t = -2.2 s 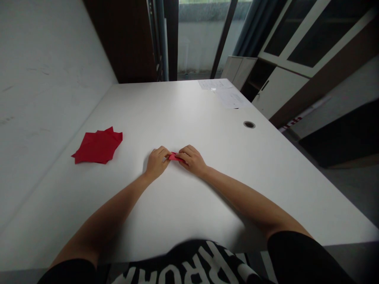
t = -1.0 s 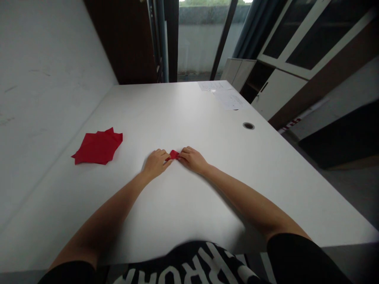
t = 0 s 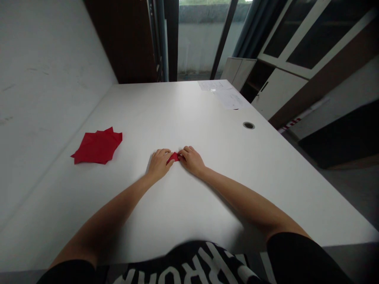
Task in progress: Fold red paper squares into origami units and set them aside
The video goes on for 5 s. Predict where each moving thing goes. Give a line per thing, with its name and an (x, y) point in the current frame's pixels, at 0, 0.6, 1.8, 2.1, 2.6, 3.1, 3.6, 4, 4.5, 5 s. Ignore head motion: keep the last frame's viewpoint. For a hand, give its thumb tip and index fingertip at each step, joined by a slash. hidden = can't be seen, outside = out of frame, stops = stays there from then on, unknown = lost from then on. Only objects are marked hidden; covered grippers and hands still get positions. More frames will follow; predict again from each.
left hand: (173, 160)/(175, 154) (170, 157)/(173, 152) (172, 153)/(169, 152) (175, 156)/(173, 155) (181, 164)/(175, 155) (174, 160)/(174, 154) stops

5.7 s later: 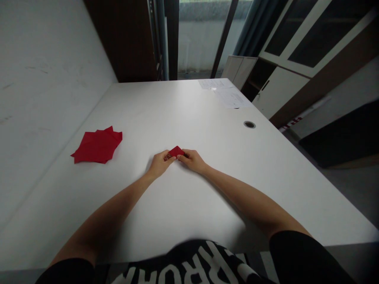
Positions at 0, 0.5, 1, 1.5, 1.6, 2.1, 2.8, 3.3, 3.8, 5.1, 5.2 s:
red origami paper boat: (176, 151) (176, 152) (176, 154) (175, 155) (176, 156) (176, 157) (176, 160) (176, 160) (172, 155) stops
left hand: (176, 158)/(175, 157) (175, 158)/(176, 157) (176, 158)/(174, 161) (174, 156)/(174, 154) (174, 156)/(174, 154) (174, 157)/(176, 155) (174, 156)/(175, 159) (171, 155)/(172, 156) (165, 150)/(165, 149) (169, 151)/(169, 150) (170, 152)/(170, 151)
right hand: (178, 156)/(180, 160) (180, 153)/(184, 159) (180, 152)/(180, 155) (179, 156)/(176, 155) (179, 156)/(176, 155) (178, 157)/(176, 157) (180, 157)/(179, 159) (181, 156)/(181, 157) (184, 155)/(184, 155) (182, 153)/(183, 152) (181, 154)/(179, 149)

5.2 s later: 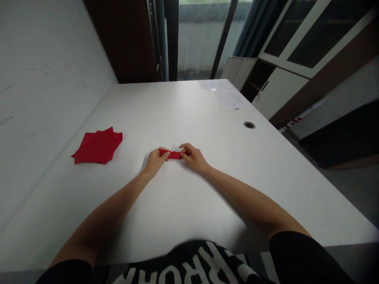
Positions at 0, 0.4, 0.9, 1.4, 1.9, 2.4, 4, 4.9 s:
red origami paper boat: (174, 155) (175, 157) (174, 154) (175, 153) (197, 134) (240, 133) hidden (243, 130)
left hand: (170, 153)/(170, 152) (174, 156)/(172, 156) (171, 154)/(170, 153) (170, 153)/(169, 152) (164, 149)/(164, 149) (167, 152)/(168, 152) (126, 152)/(124, 146) (104, 152)/(102, 153)
right hand: (181, 155)/(180, 150) (178, 157)/(180, 160) (180, 155)/(181, 158) (181, 156)/(182, 158) (203, 139)/(203, 141) (244, 139)/(245, 139) unknown

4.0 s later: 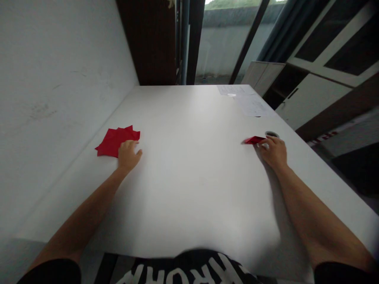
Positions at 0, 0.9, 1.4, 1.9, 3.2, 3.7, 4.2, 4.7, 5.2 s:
red paper square: (120, 140) (120, 143) (155, 148) (182, 150) (184, 144) (183, 148) (183, 146) (184, 154) (183, 157)
left hand: (141, 150)/(140, 143) (122, 148)/(119, 148) (165, 155)/(165, 155) (185, 169)/(186, 156) (172, 156)/(165, 140) (168, 153)/(167, 143) (165, 150)/(167, 143) (167, 147)/(165, 149) (166, 148)/(164, 150)

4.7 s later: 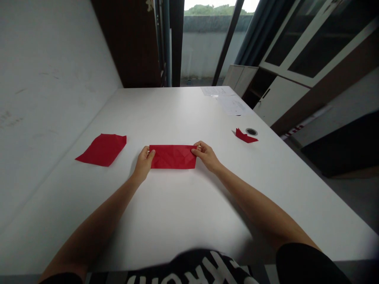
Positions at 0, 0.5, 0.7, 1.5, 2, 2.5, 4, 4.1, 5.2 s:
red paper square: (172, 157) (171, 160) (170, 159) (173, 157) (173, 158) (172, 157) (172, 155) (173, 157) (183, 164)
left hand: (155, 150)/(154, 153) (155, 152)/(153, 154) (153, 152)/(152, 154) (171, 172)/(175, 161) (172, 170)/(172, 169) (172, 169)/(177, 164) (163, 160)/(166, 153) (164, 160)/(168, 155) (172, 170)/(180, 159)
right hand: (192, 149)/(194, 149) (189, 156)/(188, 147) (187, 159)/(187, 155) (187, 169)/(179, 165) (186, 161)/(187, 164) (184, 159)/(186, 155) (180, 163)/(180, 157) (181, 163)/(181, 159) (181, 159)/(183, 158)

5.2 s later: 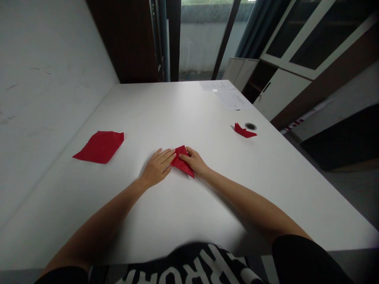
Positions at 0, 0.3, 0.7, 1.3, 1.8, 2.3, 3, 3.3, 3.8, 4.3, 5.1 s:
red paper square: (181, 160) (179, 156) (174, 153) (176, 157) (175, 160) (177, 164) (175, 162) (174, 163) (171, 162) (171, 165) (172, 167)
left hand: (170, 166)/(177, 155) (165, 161)/(173, 153) (169, 162)/(172, 156) (173, 165)/(175, 159) (166, 162)/(171, 151) (171, 163)/(172, 149) (161, 163)/(172, 156) (170, 170)/(173, 157) (169, 176)/(171, 160) (171, 178)/(172, 157) (166, 167)/(166, 167)
right hand: (179, 155)/(181, 154) (184, 148)/(178, 152) (175, 161)/(171, 153) (179, 162)/(178, 161) (179, 165)/(178, 162) (181, 161)/(177, 154) (186, 159)/(176, 155) (182, 166)/(174, 158) (180, 174)/(174, 159) (178, 172)/(173, 160) (178, 165)/(180, 168)

